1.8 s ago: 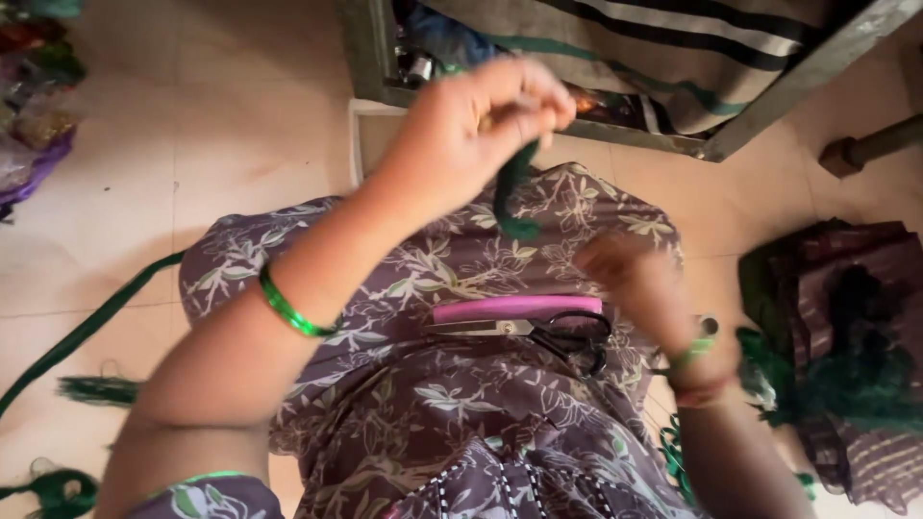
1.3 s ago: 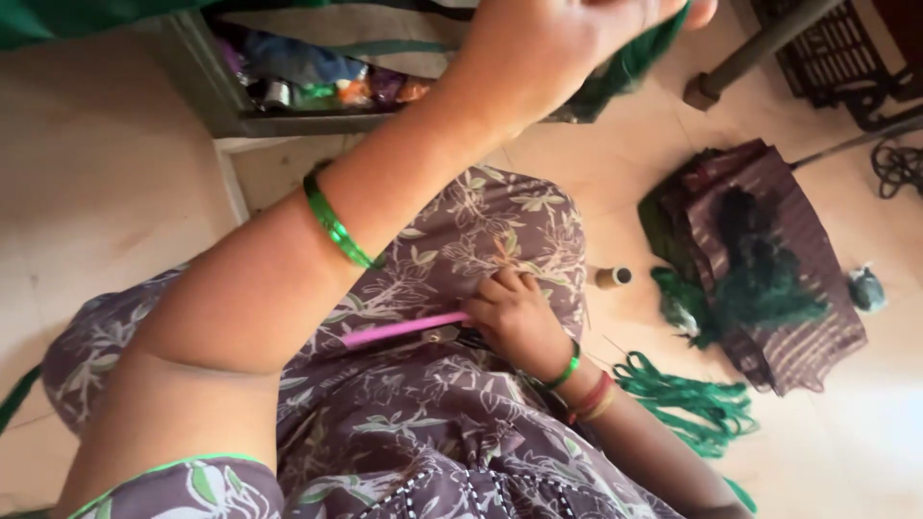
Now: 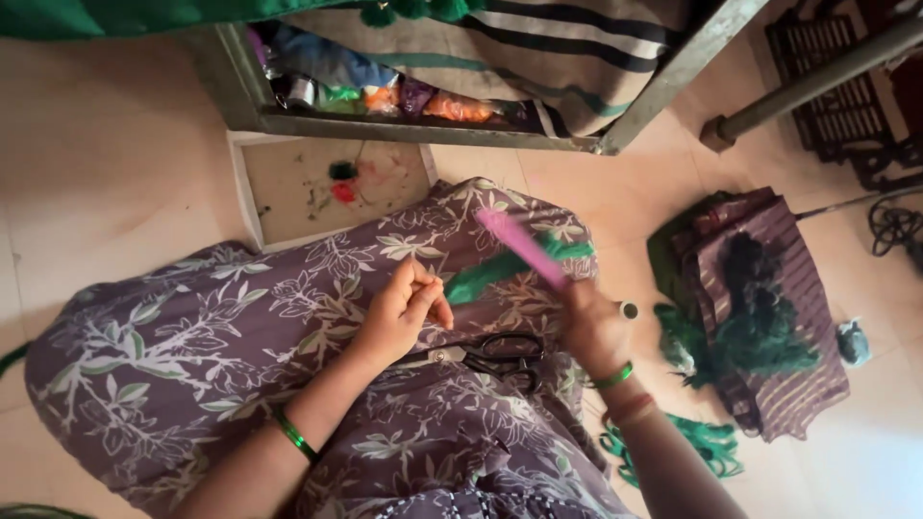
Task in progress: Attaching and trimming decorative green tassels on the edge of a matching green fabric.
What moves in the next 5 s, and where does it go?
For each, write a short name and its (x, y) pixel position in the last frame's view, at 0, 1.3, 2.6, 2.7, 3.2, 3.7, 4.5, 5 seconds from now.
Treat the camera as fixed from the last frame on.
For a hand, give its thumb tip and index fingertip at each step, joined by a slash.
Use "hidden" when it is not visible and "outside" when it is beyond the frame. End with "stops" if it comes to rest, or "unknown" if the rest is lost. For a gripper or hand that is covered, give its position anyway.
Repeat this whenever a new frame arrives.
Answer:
pink comb: (531, 254) (541, 253) (471, 334) stops
green thread bundle: (498, 268) (488, 275) (515, 193) (559, 81) (533, 157) (530, 163) (546, 146) outside
left hand: (435, 285)/(429, 289) (397, 289)/(393, 293) (562, 116)/(562, 107) (546, 152)/(540, 171) (464, 238)/(464, 208) (562, 85)/(563, 60) (554, 60)/(546, 43) (526, 178)/(521, 199)
right hand: (590, 295)/(596, 282) (581, 300)/(582, 289) outside outside outside outside outside outside

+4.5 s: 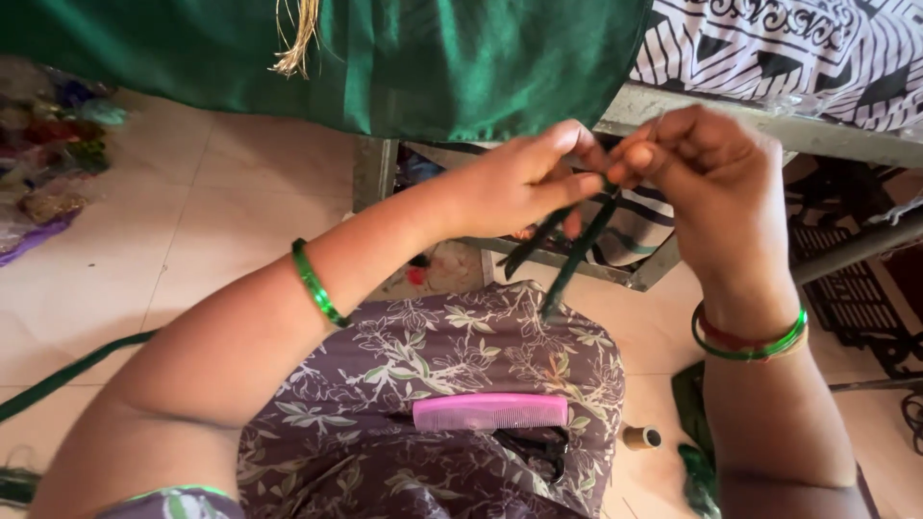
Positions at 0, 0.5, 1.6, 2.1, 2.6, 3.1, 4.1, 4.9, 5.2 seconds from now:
green thread bundle: (584, 238) (654, 152) (666, 237) (512, 265) hidden hidden (479, 288) hidden hidden
green satin fabric: (375, 65) (375, 65) (375, 65) (405, 41) (406, 44) (403, 52) (388, 49) (387, 60) (382, 54)
left hand: (595, 185)/(590, 175) (564, 266)/(557, 283) (464, 221)/(459, 214) (496, 213)/(500, 214) (506, 218)/(518, 222) (517, 223)/(524, 230) (482, 207)/(498, 238) (482, 226)/(477, 220) (491, 226)/(481, 225)
right hand: (635, 148)/(637, 147) outside/(777, 8) (764, 152)/(735, 164) (513, 220)/(509, 228) (527, 229)/(520, 230) (525, 237)/(520, 231) (512, 256)/(507, 249) (505, 234)/(500, 228) (508, 227)/(504, 224)

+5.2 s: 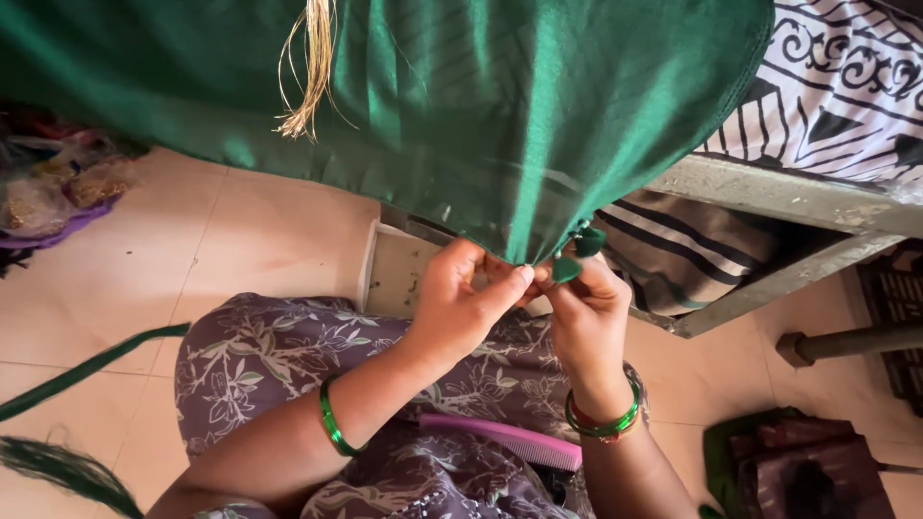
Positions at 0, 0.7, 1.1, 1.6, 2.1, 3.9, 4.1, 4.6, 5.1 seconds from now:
green thread bundle: hidden (495, 310) (511, 283) (534, 283) (529, 281) (617, 318) (536, 325) (508, 275) (505, 274)
green satin fabric: (433, 104) (418, 88) (412, 94) (412, 106) (414, 113) (438, 114) (445, 114) (412, 97) (573, 207)
thin metal needle: (539, 264) (526, 258) (541, 258) (565, 258) (555, 260) hidden hidden hidden hidden
left hand: (525, 270)/(515, 267) (517, 260)/(518, 281) (526, 247)/(535, 272) (532, 257)/(550, 281) (524, 259)/(529, 297) (524, 285)/(521, 277) (527, 277)/(527, 275) (501, 270)/(507, 273) (539, 231)/(520, 230)
right hand: (544, 271)/(540, 267) (587, 283)/(601, 277) (544, 254)/(555, 248) (596, 244)/(602, 251) (595, 237)/(600, 248) unknown

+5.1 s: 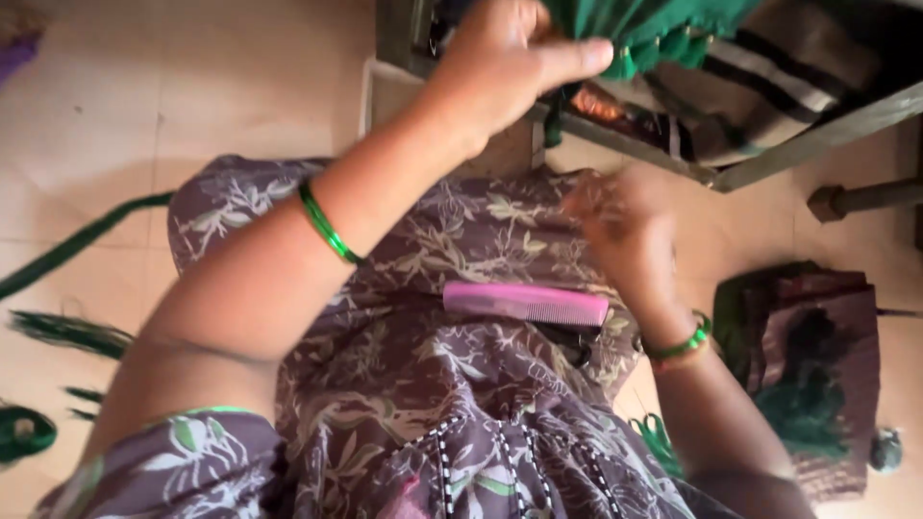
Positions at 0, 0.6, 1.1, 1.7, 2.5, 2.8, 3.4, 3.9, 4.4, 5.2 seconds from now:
pink comb: (525, 304) (635, 157) (636, 122) (627, 141) (490, 277) stops
green thread bundle: (554, 118) (546, 103) (530, 148) (558, 99) (564, 87) (572, 112) (561, 101) (566, 155) (558, 146) (545, 130)
green satin fabric: (642, 23) outside outside outside outside outside outside outside outside outside
left hand: (606, 52)/(576, 56) (605, 46)/(598, 69) (594, 62)/(588, 83) (591, 63)/(583, 88) (563, 94)/(570, 112) (578, 124)/(577, 128) (560, 110)/(552, 95) (588, 99)/(591, 109) (568, 55)/(574, 5) (555, 56)/(562, 62)
right hand: (574, 197)/(582, 185) (668, 183)/(646, 157) (674, 126)/(649, 100) (664, 134)/(651, 112) (577, 193)/(568, 157) (601, 66)/(578, 83) (586, 61)/(568, 62) (581, 145)/(573, 142) outside outside

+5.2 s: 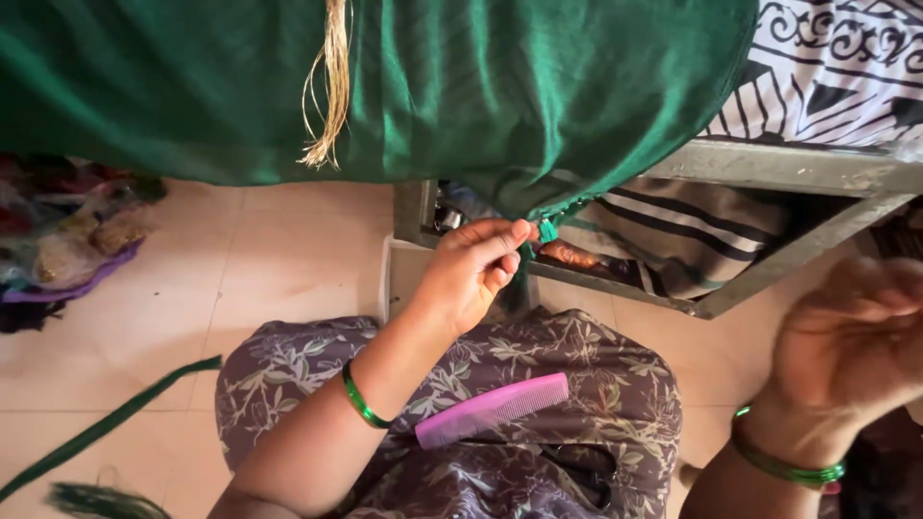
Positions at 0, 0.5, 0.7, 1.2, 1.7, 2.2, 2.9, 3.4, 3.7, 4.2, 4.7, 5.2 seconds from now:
green thread bundle: (518, 281) (515, 306) (522, 300) (529, 285) (519, 303) (511, 302) (502, 295) (529, 223) (513, 247) (511, 274) (516, 245) (490, 246)
green satin fabric: (418, 89) (421, 104) (421, 106) (421, 104) (426, 110) (431, 113) (421, 106) (417, 74) (413, 83) (425, 93) (415, 80) (427, 76)
single gold thread strand: hidden hidden (529, 292) (557, 272) (530, 285) (525, 284) hidden hidden hidden hidden hidden hidden
left hand: (517, 229)/(523, 232) (525, 245)/(533, 248) (532, 239)/(541, 242) (535, 247)/(541, 255) (541, 244)/(546, 252) (535, 238)/(543, 244) (547, 268)/(537, 268) (516, 225)/(518, 216) (532, 242)/(530, 233) (529, 249)/(531, 240) (531, 246)/(528, 232) (524, 241)/(515, 233)
right hand: (903, 319)/(897, 309) (535, 311)/(522, 259) (558, 323)/(551, 301) (614, 284)/(602, 275) (545, 326)/(546, 275) (556, 324)/(555, 290) (590, 235)/(582, 231) (510, 190)/(506, 185) (543, 202)/(536, 188) (584, 274)/(562, 268) (539, 218)/(530, 211) (541, 250)/(530, 241)

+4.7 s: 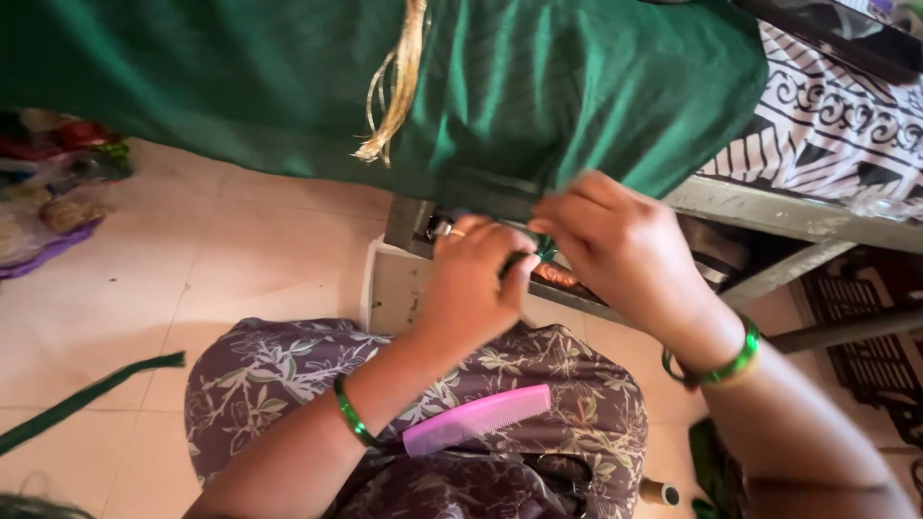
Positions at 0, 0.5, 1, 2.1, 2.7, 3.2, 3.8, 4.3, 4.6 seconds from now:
green thread bundle: (516, 262) (490, 262) (514, 258) (533, 287) (520, 286) (533, 265) (520, 288) (511, 307) (523, 253)
green satin fabric: (440, 98) (451, 95) (445, 92) (457, 111) stops
left hand: (531, 264)/(529, 250) (524, 259)/(515, 251) (522, 263)/(519, 252) (525, 250)/(521, 245) (527, 246)/(523, 237) (546, 281)/(542, 274) (538, 278)/(540, 270) (523, 265)/(517, 270) (526, 267)/(521, 265)
right hand: (547, 238)/(540, 231) (548, 269)/(539, 260) (549, 236)/(548, 218) (552, 264)/(550, 264) (546, 262)/(545, 262) (550, 258)/(554, 257) (578, 287)/(565, 277) (546, 268)/(545, 248) (552, 264)/(545, 251)

